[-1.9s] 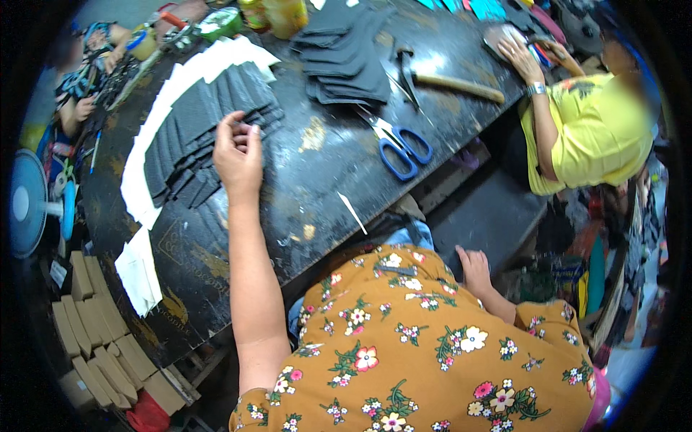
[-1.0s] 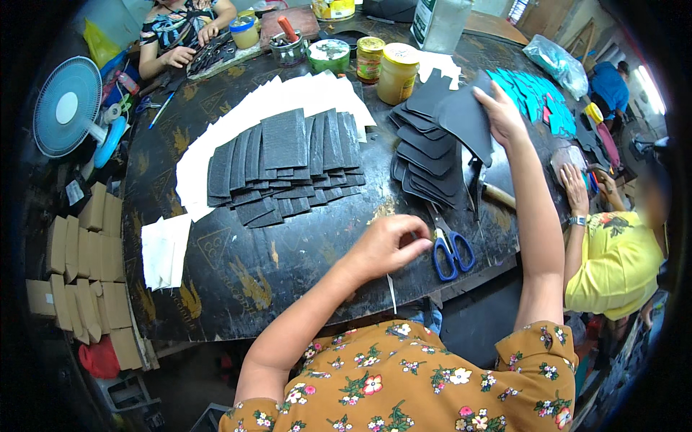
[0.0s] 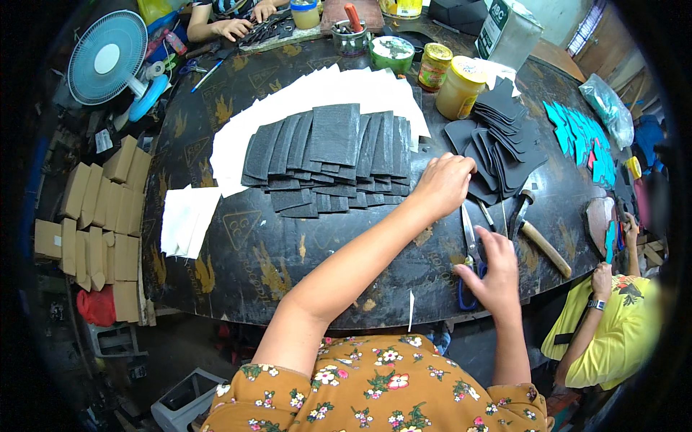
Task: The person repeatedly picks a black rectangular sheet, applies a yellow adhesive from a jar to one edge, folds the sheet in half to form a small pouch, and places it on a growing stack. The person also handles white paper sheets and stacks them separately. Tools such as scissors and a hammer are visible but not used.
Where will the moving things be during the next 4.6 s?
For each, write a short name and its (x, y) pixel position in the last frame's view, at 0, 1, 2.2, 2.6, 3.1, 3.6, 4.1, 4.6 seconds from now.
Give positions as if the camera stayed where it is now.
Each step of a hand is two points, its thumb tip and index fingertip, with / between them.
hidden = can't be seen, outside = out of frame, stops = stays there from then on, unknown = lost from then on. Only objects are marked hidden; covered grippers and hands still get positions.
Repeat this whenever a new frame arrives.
stack of black rectangular sheets: (328, 158) (328, 158) (328, 158) (328, 158) (328, 158) (328, 158) (336, 157) (340, 165)
blue-handled scissors: (471, 257) (504, 258) stops
left hand: (466, 179)/(470, 169) (458, 370)/(477, 357) (257, 232)/(252, 219) (266, 233)/(260, 220) (262, 237)/(257, 223) (244, 185)/(231, 166) (275, 145)/(257, 129) (295, 171)/(270, 148)
right hand: (472, 265)/(481, 236) (437, 252)/(448, 211) (363, 348)/(365, 281) (391, 325)/(384, 266) (346, 330)/(324, 292) (394, 288)/(399, 266) (432, 143)/(429, 143) (402, 138)/(413, 138)

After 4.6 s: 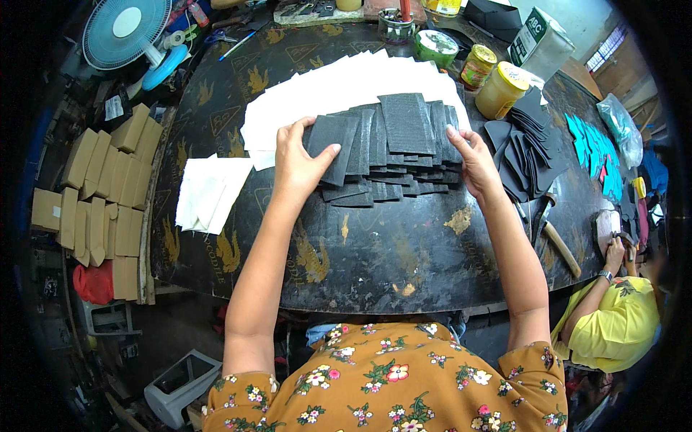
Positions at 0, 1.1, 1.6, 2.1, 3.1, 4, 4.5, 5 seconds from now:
stack of black rectangular sheets: (384, 148) (423, 155) (501, 138) (490, 157) stops
white fabric sheet: hidden hidden hidden (291, 120) (448, 211) (358, 219) (357, 226) (357, 226)
black rectangular sheet: hidden hidden hidden (486, 158) (486, 158) (486, 158) (483, 160) (445, 235)
left hand: (336, 150)/(310, 123) (420, 211)/(386, 139) (463, 141)/(479, 133) (283, 118)/(268, 116) (392, 134)/(391, 120) (385, 233)/(383, 194) (383, 235)/(379, 190) (397, 256)/(390, 198)
right hand: (446, 130)/(451, 131) (443, 214)/(435, 162) (499, 175)/(496, 146) (449, 239)/(450, 221) (483, 254)/(488, 248) (505, 184)/(513, 157) (490, 164)/(504, 138) (458, 221)/(462, 177)

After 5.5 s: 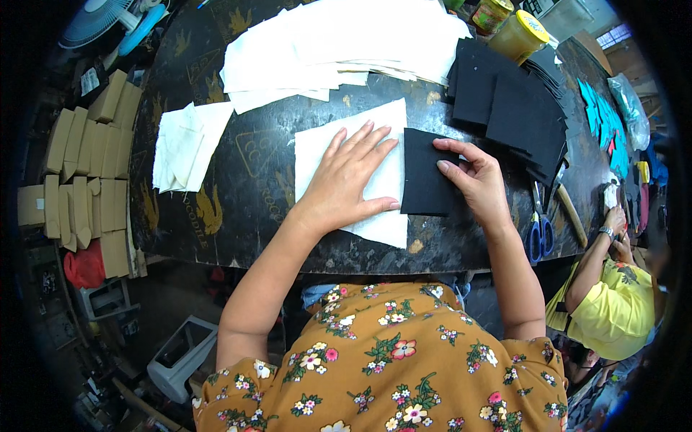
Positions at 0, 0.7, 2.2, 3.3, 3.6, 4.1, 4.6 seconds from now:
white fabric sheet: hidden hidden (357, 27) (361, 191) (360, 176) (361, 172) (355, 173)
left hand: (397, 210)/(393, 141) (402, 210)/(406, 152) (339, 6)/(328, 0) (384, 127)/(379, 131) (371, 118)/(364, 115) (367, 115)/(360, 111) (367, 126)/(368, 99)
right hand: (439, 166)/(434, 145) (436, 167)/(431, 144) (405, 42)/outside (410, 232)/(438, 158) (396, 208)/(425, 144) (411, 220)/(424, 166) (505, 113)/(530, 77)

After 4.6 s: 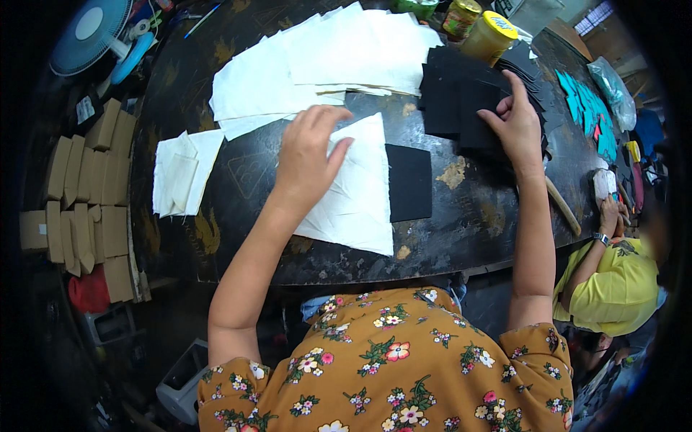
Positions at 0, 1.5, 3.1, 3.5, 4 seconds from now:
black rectangular sheet: (483, 114) (409, 179) (402, 184) (402, 184) hidden
white fabric sheet: hidden hidden (338, 60) (346, 46) (326, 157)
left hand: (348, 143)/(347, 118) (378, 207)/(368, 162) (339, 34)/(320, 10) (354, 12)/outside (312, 74)/(306, 11)
right hand: (482, 115)/(503, 76) (416, 161)/(406, 152) (379, 201)/(379, 148) (390, 172)/(414, 109) (390, 177)/(412, 99)

